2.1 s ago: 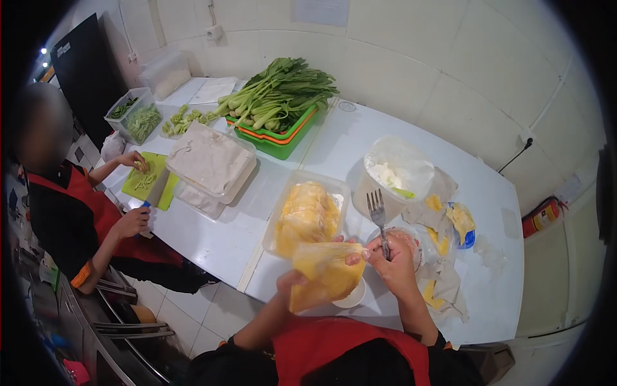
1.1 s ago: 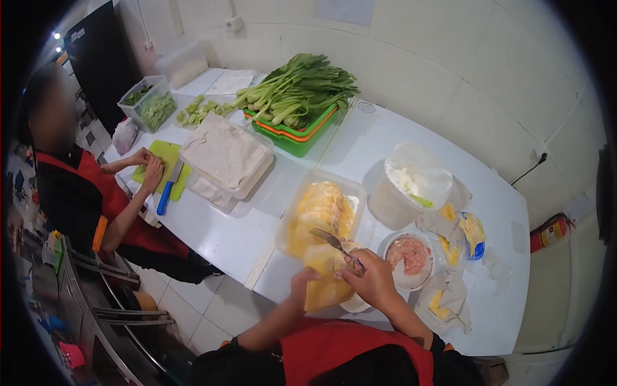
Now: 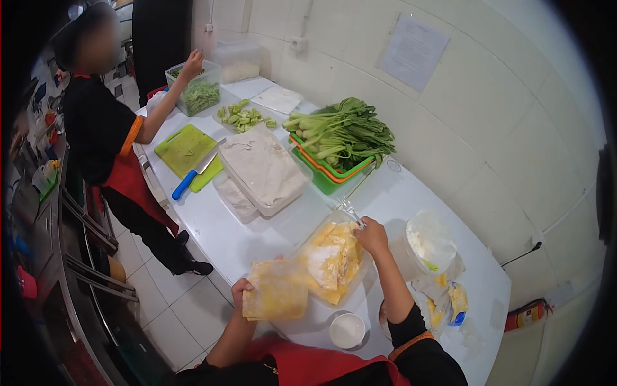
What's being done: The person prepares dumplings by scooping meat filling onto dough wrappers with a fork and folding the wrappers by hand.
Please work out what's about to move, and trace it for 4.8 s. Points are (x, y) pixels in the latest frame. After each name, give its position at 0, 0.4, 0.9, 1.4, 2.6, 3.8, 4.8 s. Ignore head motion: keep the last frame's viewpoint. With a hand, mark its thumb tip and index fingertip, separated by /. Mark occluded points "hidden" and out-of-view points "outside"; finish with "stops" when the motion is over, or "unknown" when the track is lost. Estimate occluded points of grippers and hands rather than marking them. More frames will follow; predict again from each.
metal fork: (355, 218) (333, 243) (319, 275) (397, 297) (404, 336) (398, 318) (401, 295)
stack of yellow dough wrappers: (276, 290) (275, 281) (304, 294) (320, 294) (328, 302) (359, 318) (351, 320)
yellow dough wrapper: hidden hidden hidden (317, 290) (322, 300) (357, 317) (350, 316)
left hand: (249, 285)/(278, 258) (248, 277)/(274, 254) (284, 270)/(308, 259) (297, 287)/(319, 261) (302, 295)/(325, 282) (344, 315)/(377, 296) (342, 312)/(368, 296)
right hand: (354, 231)/(361, 225) (333, 262)/(342, 261) (325, 290)/(328, 282) (411, 317)/(406, 308) (410, 354)/(405, 343) (418, 336)/(413, 326) (381, 311)/(384, 311)

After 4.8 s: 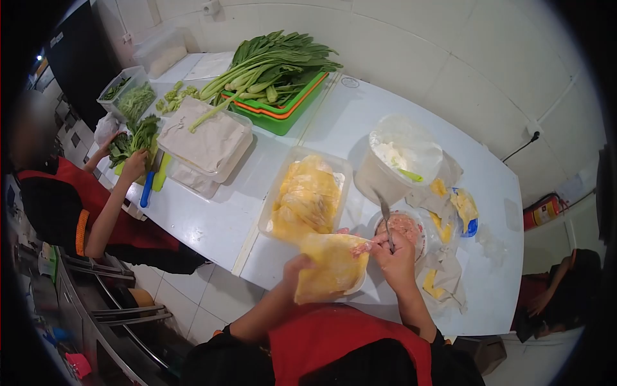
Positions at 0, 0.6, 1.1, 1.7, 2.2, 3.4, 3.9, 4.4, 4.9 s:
metal fork: (387, 222) (317, 239) (310, 231) (320, 155) (421, 254) (411, 267) (410, 248) (437, 237) (436, 240)
stack of yellow dough wrappers: (330, 269) (311, 274) (302, 275) (252, 251) (279, 245) (289, 253) (307, 257) (299, 254) (301, 253)
yellow dough wrapper: (334, 262) (318, 256) (309, 259) (310, 193) stops
yellow dough wrapper: hidden hidden hidden (252, 249) (279, 242) (289, 250) (307, 255) (299, 252) (301, 251)
left hand: (312, 263)/(344, 234) (300, 263)/(327, 234) (285, 264)/(310, 247) (221, 257)/(240, 227) (251, 240)/(271, 208) (259, 247)/(281, 228) (277, 250)/(305, 231) (269, 249)/(297, 230) (272, 248)/(297, 229)
right hand: (369, 247)/(373, 245) (329, 257)/(339, 248) (319, 256)/(322, 250) (330, 171)/(336, 168) (446, 276)/(439, 267) (429, 279)/(420, 272) (427, 257)/(421, 250) (450, 250)/(448, 247) (448, 251)/(445, 249)

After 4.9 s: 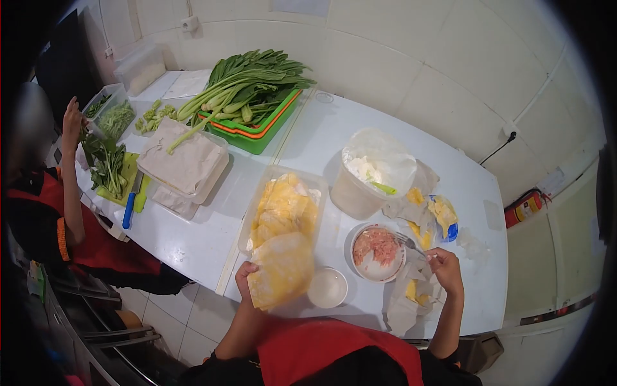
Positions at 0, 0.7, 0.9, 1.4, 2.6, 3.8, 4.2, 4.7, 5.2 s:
metal fork: (415, 248) (398, 274) (395, 273) (400, 275) (391, 268) (356, 230) (366, 232) (348, 238) (303, 258)
stack of yellow dough wrappers: (281, 270) (281, 270) (280, 270) (280, 269) (282, 274) (303, 288) (299, 288) (296, 293) (291, 295)
yellow dough wrapper: (281, 268) (281, 268) (280, 268) (280, 267) (281, 272) (304, 284) (298, 284) (298, 283) (292, 279)
left hand: (252, 267)/(276, 247) (250, 266)/(276, 249) (251, 266)/(276, 248) (250, 266)/(275, 249) (255, 272)/(283, 245) (280, 284)/(312, 252) (277, 285)/(310, 246) (280, 300)/(312, 250) (283, 298)/(309, 247)
right hand: (428, 258)/(425, 256) (410, 287)/(407, 283) (417, 285)/(412, 281) (418, 279)/(415, 276) (408, 276)/(401, 273) (356, 265)/(351, 263) (352, 252)/(350, 257) (340, 264)/(335, 266) (312, 278)/(319, 268)

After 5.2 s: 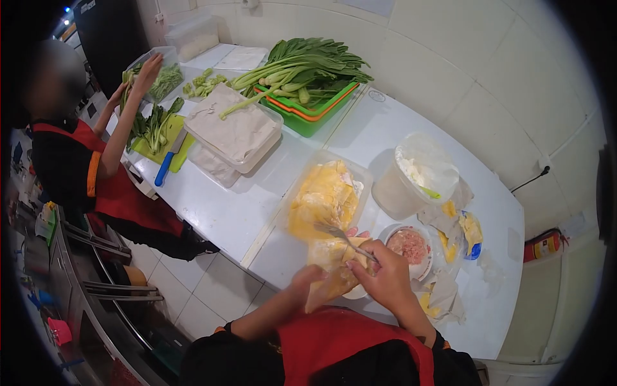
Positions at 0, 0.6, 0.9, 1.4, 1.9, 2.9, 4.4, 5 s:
metal fork: (347, 242) (348, 229) (338, 237) (302, 257) (332, 162) (415, 280) (431, 274) (424, 279)
stack of yellow dough wrappers: (330, 277) (328, 275) (326, 272) (295, 254) (257, 239) (312, 247) (315, 250) (328, 258)
yellow dough wrapper: (335, 261) (333, 258) (331, 257) (300, 242) (324, 198) stops
yellow dough wrapper: hidden hidden hidden hidden (256, 237) (313, 245) (315, 249) (328, 256)
left hand: (324, 277)/(354, 233) (326, 269)/(345, 256) (323, 263)/(347, 242) (267, 235)/(296, 212) (227, 239)/(246, 211) (281, 233)/(307, 223) (283, 241)/(311, 230) (298, 251)/(328, 237)
right hand: (351, 264)/(360, 255) (348, 264)/(349, 253) (344, 266)/(346, 261) (322, 259)/(313, 246) (336, 180)/(344, 174) (424, 294)/(420, 287) (444, 286)/(440, 279) (435, 286)/(428, 282)

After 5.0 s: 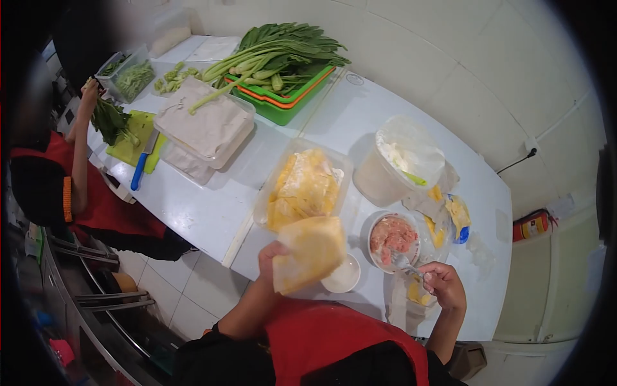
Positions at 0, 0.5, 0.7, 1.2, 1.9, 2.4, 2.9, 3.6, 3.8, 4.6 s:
metal fork: (413, 270) (378, 255) (379, 263) (380, 215) (382, 243) (339, 227) (324, 232) (307, 251) (261, 275) (336, 154)
stack of yellow dough wrappers: (309, 254) (319, 270) (320, 274) (325, 268) (317, 267) (314, 271) (312, 269) (292, 262) (280, 250) (250, 243)
yellow dough wrapper: (309, 252) (322, 266) (323, 271) (328, 264) (321, 258) (321, 255) (320, 254) (295, 257) (280, 243) (305, 186)
left hand: (277, 249)/(308, 232) (295, 272)/(344, 238) (296, 269)/(347, 244) (305, 259)/(343, 229) (301, 271)/(334, 221) (305, 277)/(335, 222) (308, 267)/(336, 222) (272, 235)/(302, 218) (256, 235)/(284, 214) (217, 247)/(234, 221)
right hand: (425, 277)/(418, 273) (407, 267)/(399, 260) (409, 266)/(402, 259) (373, 255)/(368, 250) (370, 257)/(364, 257) (337, 261)/(346, 247) (332, 257)/(344, 247) (315, 264)/(316, 252) (292, 280)/(288, 269) (350, 171)/(348, 175)

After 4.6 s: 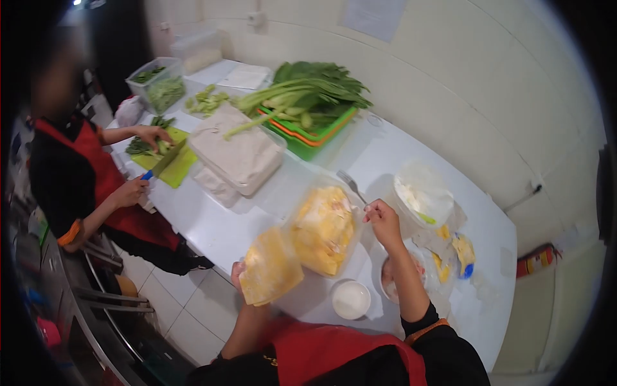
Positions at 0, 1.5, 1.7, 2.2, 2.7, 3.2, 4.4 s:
metal fork: (357, 192) (413, 301) (412, 293) (422, 295) (391, 287) (390, 293) (415, 267)
stack of yellow dough wrappers: (271, 266) (313, 275) (314, 275) (338, 282) (342, 293) stops
yellow dough wrapper: (271, 264) (313, 274) (314, 273) (338, 281) (344, 291) (341, 294) (346, 292)
left hand: (240, 266)/(258, 245) (290, 264)/(312, 242) (288, 264)/(314, 245) (312, 271)/(347, 257) (327, 285)/(364, 270) (323, 282)/(362, 274) (329, 286)/(364, 264)
right hand: (368, 208)/(366, 212) (430, 309)/(422, 301) (428, 308)/(420, 300) (433, 303)/(424, 298) (415, 299)/(409, 290) (424, 296)/(417, 287) (404, 291)/(403, 284)

